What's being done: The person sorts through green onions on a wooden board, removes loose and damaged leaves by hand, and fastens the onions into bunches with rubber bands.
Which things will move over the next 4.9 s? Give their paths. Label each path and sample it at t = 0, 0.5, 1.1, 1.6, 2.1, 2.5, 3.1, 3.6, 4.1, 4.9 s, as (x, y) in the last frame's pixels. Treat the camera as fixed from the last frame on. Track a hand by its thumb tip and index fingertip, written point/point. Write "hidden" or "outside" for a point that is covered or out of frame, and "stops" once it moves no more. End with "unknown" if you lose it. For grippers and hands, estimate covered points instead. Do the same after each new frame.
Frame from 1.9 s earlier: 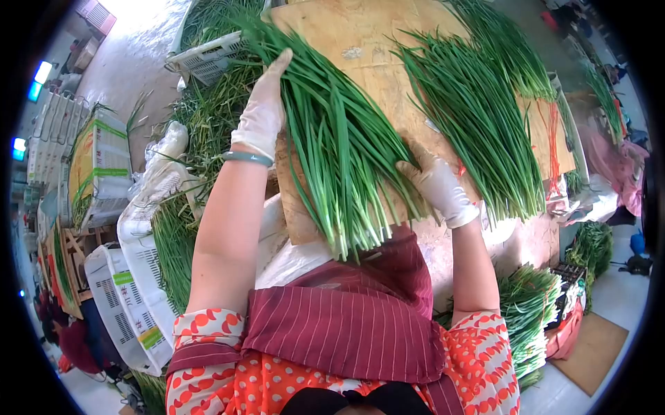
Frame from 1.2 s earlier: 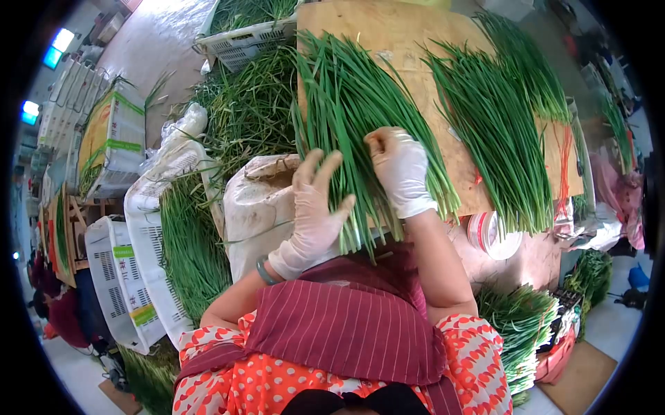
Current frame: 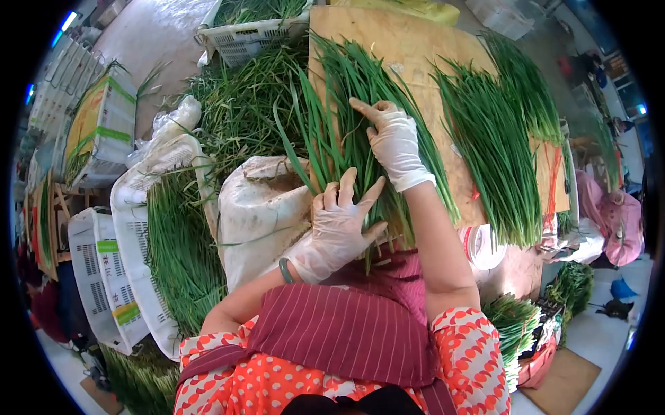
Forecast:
bunch of green onions: (359, 140) (372, 142) (382, 162) (392, 160) (378, 141) (375, 139) (370, 137) (357, 130) stops
left hand: (379, 226)/(383, 181) (371, 222)/(377, 177) (355, 200)/(356, 157) (364, 208)/(362, 169) (376, 215)/(385, 194) (378, 213)/(378, 195) (390, 218)/(405, 190) (408, 215)/(427, 188) (412, 210)/(429, 183) (418, 200)/(430, 173)
right hand: (370, 128)/(360, 101) (366, 27)/(374, 24) (372, 277)/(384, 273) (388, 240)/(398, 235) (399, 225)/(413, 189) (432, 193)/(443, 173) (420, 133)/(422, 121) (383, 96)/(381, 99) (377, 88)/(366, 83) outside

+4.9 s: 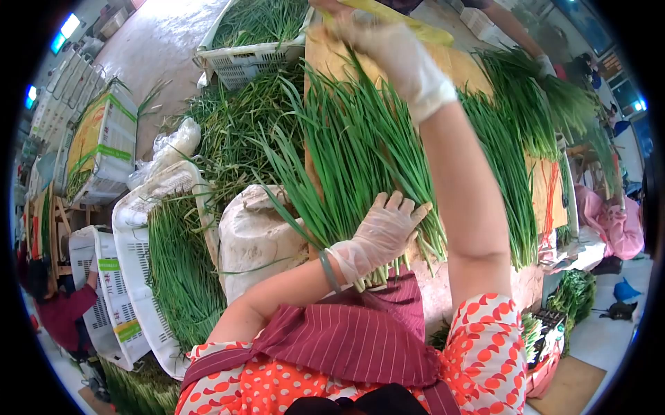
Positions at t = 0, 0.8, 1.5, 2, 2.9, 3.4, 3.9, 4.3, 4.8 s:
bunch of green onions: (353, 166) (344, 169) (346, 171) (347, 160) (362, 174) (355, 183) (355, 182) (350, 182) (360, 186)
single green onion stalk: hidden hidden hidden hidden hidden hidden hidden (393, 202) (511, 209)
left hand: (413, 232)/(425, 205) (406, 226)/(424, 202) (407, 225)/(425, 202) (403, 240)/(414, 219) (403, 212)/(424, 192) (405, 220)/(412, 213) (401, 219)/(418, 205) (396, 218)/(421, 197) (405, 222)/(435, 198)
right hand: (333, 32)/(332, 17) (358, 138)/(362, 126) (374, 128)/(372, 124) (272, 136)/(282, 128) (428, 242)/(448, 208) (447, 238)/(451, 235) (457, 225)/(459, 223) (426, 226)/(425, 224) (488, 232)/(481, 228)

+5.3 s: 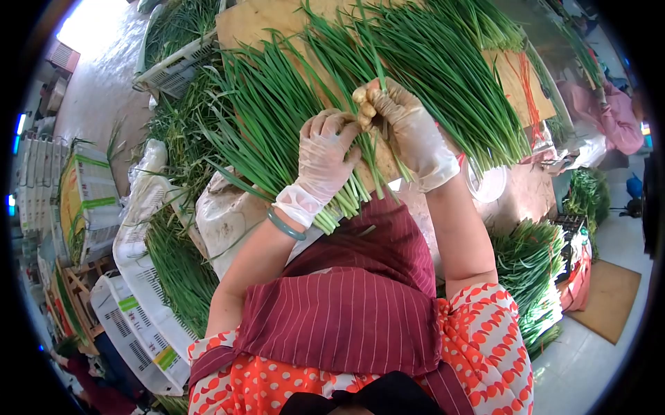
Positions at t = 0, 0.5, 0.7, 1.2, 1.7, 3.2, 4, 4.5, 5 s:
bunch of green onions: (279, 119) (276, 118) (273, 117) (283, 116) (279, 116) (281, 114) (281, 117) (288, 135) (267, 140)
single green onion stalk: (376, 62) (348, 126) (319, 110) (420, 16) hidden hidden hidden hidden hidden
left hand: (352, 148)/(360, 126) (342, 142)/(348, 132) (343, 143)/(346, 136) (342, 141)/(351, 136) (329, 137)/(339, 124) (338, 146)/(342, 139) (331, 136)/(342, 129) (254, 202)/(251, 181) (273, 154)/(280, 150)
right hand: (376, 84)/(361, 98) (361, 128)/(360, 123) (354, 128)/(356, 122) (402, 24)/(389, 25) (345, 108)/(357, 102) (386, 131)/(396, 107) (367, 165)/(388, 127) (314, 154)/(351, 105) (276, 170)/(279, 148)

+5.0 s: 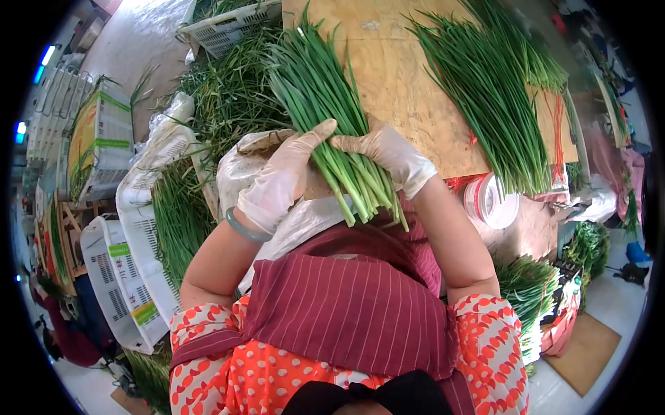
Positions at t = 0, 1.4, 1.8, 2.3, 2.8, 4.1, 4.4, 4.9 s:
bunch of green onions: (327, 109) (348, 20) (371, 33) (389, 65) (238, 50) (320, 89) (320, 90) (315, 89)
left hand: (332, 123)/(337, 122) (356, 43)/(360, 35) (384, 62)/(394, 57) (308, 98)/(307, 75) (165, 120)/(162, 108) (324, 140)/(354, 139) (317, 139)/(345, 138) (325, 156)/(345, 144)
right hand: (332, 138)/(333, 121) (354, 81)/(372, 30) (393, 119)/(420, 69) (410, 144)/(415, 112) (255, 84)/(258, 81) (372, 177)/(361, 155) (351, 156)/(354, 135) (340, 122)/(345, 118)

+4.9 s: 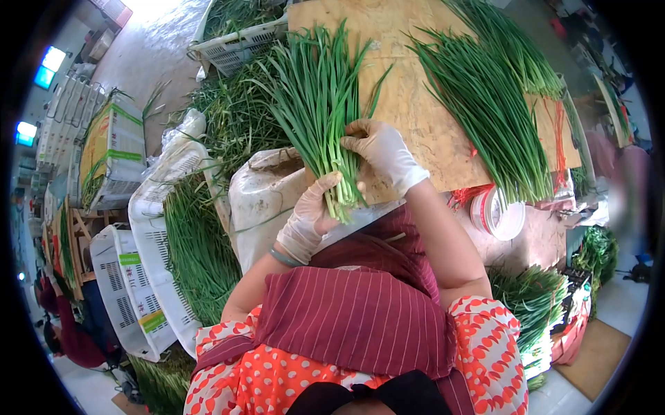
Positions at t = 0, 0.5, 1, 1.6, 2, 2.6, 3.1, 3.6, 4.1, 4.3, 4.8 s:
bunch of green onions: (320, 109) (319, 112) (322, 114) (323, 115) (328, 116) (326, 114) (328, 113) (329, 129) (325, 112) stops
wilted onion leaf: hidden hidden hidden hidden hidden (395, 250) (337, 177) (197, 61) hidden hidden hidden
left hand: (330, 172)/(349, 160) (329, 176)/(353, 156) (327, 175)/(345, 165) (334, 165)/(350, 157) (342, 169)/(351, 167) (344, 166)/(356, 161) (333, 155)/(354, 156) (336, 160)/(359, 154) (333, 158)/(360, 149) (331, 159)/(358, 149) (344, 169)/(353, 162)
right hand: (344, 139)/(349, 135) (402, 91)/(398, 88) (349, 197)/(356, 186) (343, 180)/(353, 158) (359, 189)/(361, 181) (409, 241)/(406, 242) (356, 193)/(357, 184) (279, 112)/(270, 68) (370, 226)/(369, 225) (368, 188)/(369, 177) (375, 164)/(375, 154)

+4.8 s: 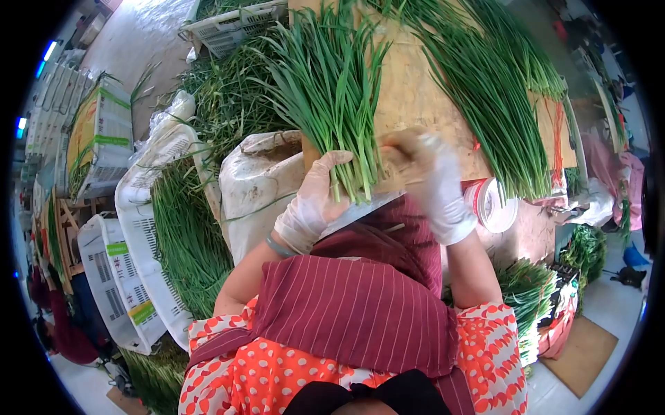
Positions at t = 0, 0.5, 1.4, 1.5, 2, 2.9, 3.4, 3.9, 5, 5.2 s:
bunch of green onions: (335, 95) (335, 97) (328, 95) (330, 95) (334, 95) (330, 98) (336, 88) (329, 85) (345, 82) hidden
left hand: (348, 156)/(357, 150) (344, 150)/(361, 145) (342, 143)/(360, 134) (340, 143)/(358, 136) (343, 151)/(359, 146) (354, 155)/(365, 151) (360, 163)/(373, 152) (372, 158)/(365, 139) (380, 164)/(368, 139) unknown
right hand: (383, 154)/(384, 142) (374, 162)/(377, 158) (373, 159)/(372, 121) (382, 159)/(379, 124) (372, 162)/(373, 146) (369, 95)/(385, 64) (297, 21)/(300, 4) (316, 23)/outside outside unknown

